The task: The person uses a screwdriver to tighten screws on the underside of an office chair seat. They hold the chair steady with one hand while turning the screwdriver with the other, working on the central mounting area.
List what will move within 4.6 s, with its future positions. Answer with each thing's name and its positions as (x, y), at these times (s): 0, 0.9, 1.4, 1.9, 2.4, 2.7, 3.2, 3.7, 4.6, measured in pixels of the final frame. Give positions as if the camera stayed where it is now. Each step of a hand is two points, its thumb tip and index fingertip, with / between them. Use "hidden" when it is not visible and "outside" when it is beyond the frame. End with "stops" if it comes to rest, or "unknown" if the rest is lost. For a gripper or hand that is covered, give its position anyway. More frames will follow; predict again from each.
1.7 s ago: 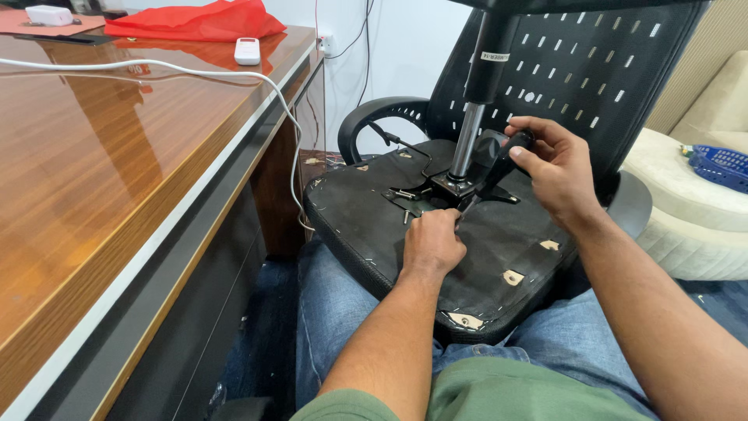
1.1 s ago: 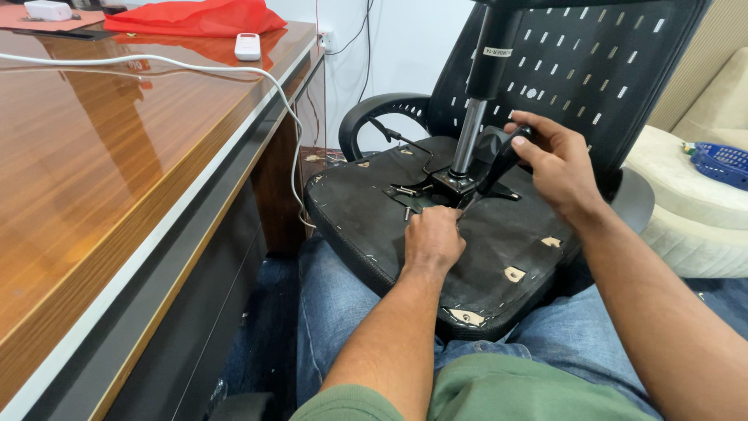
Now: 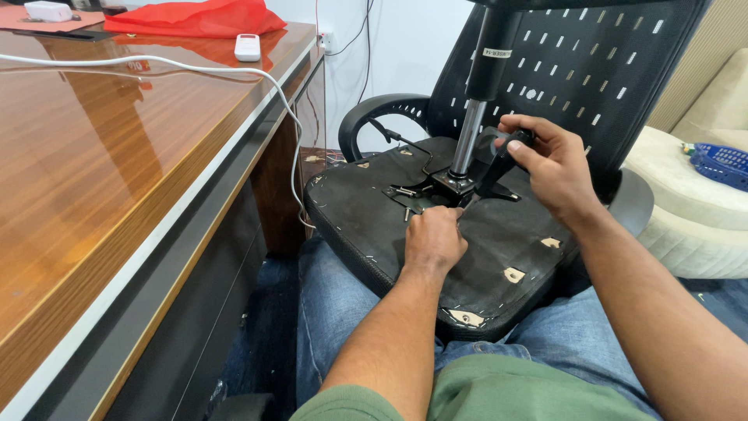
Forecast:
right hand: (511, 145)/(502, 120) (505, 143)/(503, 109) (495, 141)/(501, 131) (511, 139)/(506, 116) (501, 138)/(510, 131) (521, 138)/(508, 115) (501, 142)/(511, 129) (515, 139)/(509, 112) (525, 142)/(507, 117)

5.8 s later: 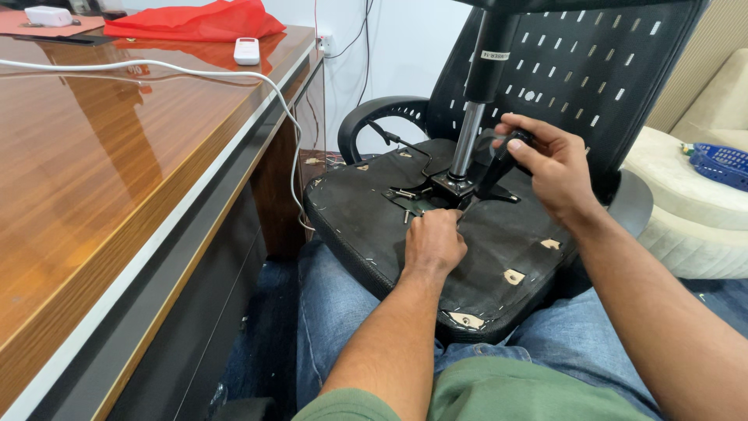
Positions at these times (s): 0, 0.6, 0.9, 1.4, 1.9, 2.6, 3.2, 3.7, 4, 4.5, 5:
right hand: (512, 144)/(503, 118) (523, 138)/(505, 118) (508, 141)/(504, 128) (522, 141)/(509, 117) (503, 146)/(501, 132) (509, 152)/(502, 118) (491, 154)/(501, 135) (505, 154)/(500, 118) (490, 158)/(499, 140) (500, 155)/(495, 125) (485, 156)/(501, 134)

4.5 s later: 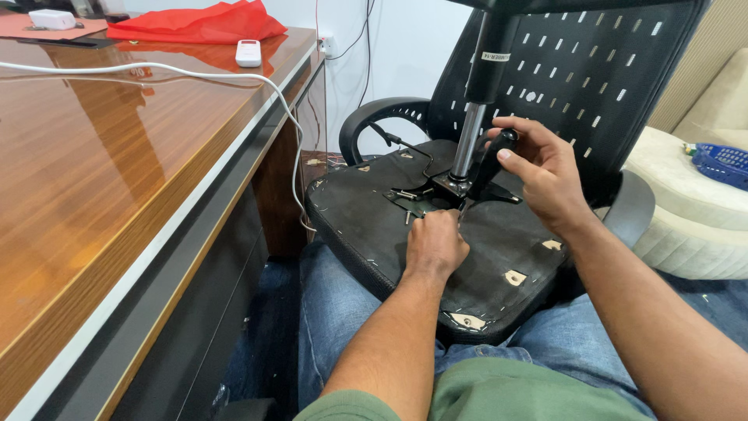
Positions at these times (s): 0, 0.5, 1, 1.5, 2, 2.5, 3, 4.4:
left hand: (455, 232)/(455, 225) (461, 230)/(460, 218) stops

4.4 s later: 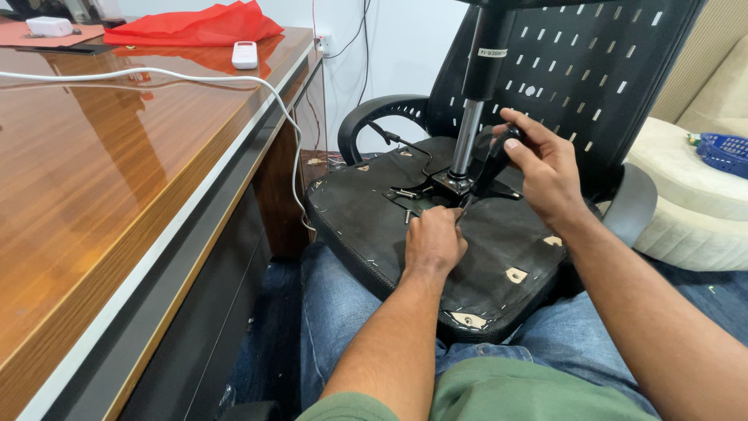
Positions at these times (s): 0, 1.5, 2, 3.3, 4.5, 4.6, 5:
right hand: (509, 142)/(501, 114) (493, 153)/(498, 131) (495, 153)/(496, 126) (510, 148)/(502, 113) (501, 145)/(503, 121) (505, 143)/(501, 112) (489, 144)/(498, 123)

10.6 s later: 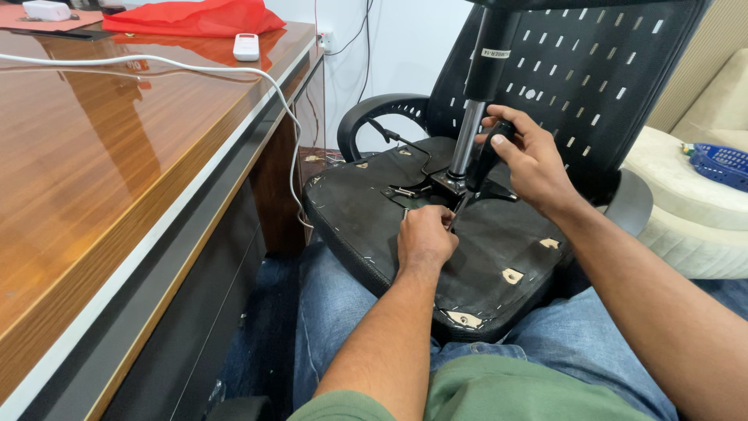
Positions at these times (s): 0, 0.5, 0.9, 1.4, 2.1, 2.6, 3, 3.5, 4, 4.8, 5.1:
right hand: (496, 137)/(489, 110) (501, 133)/(496, 118) (499, 138)/(498, 118) (506, 145)/(497, 116) (498, 143)/(492, 110) (495, 142)/(493, 120) (488, 145)/(492, 118) (484, 146)/(480, 112) (492, 137)/(479, 108) (494, 137)/(477, 114) (500, 136)/(500, 123)

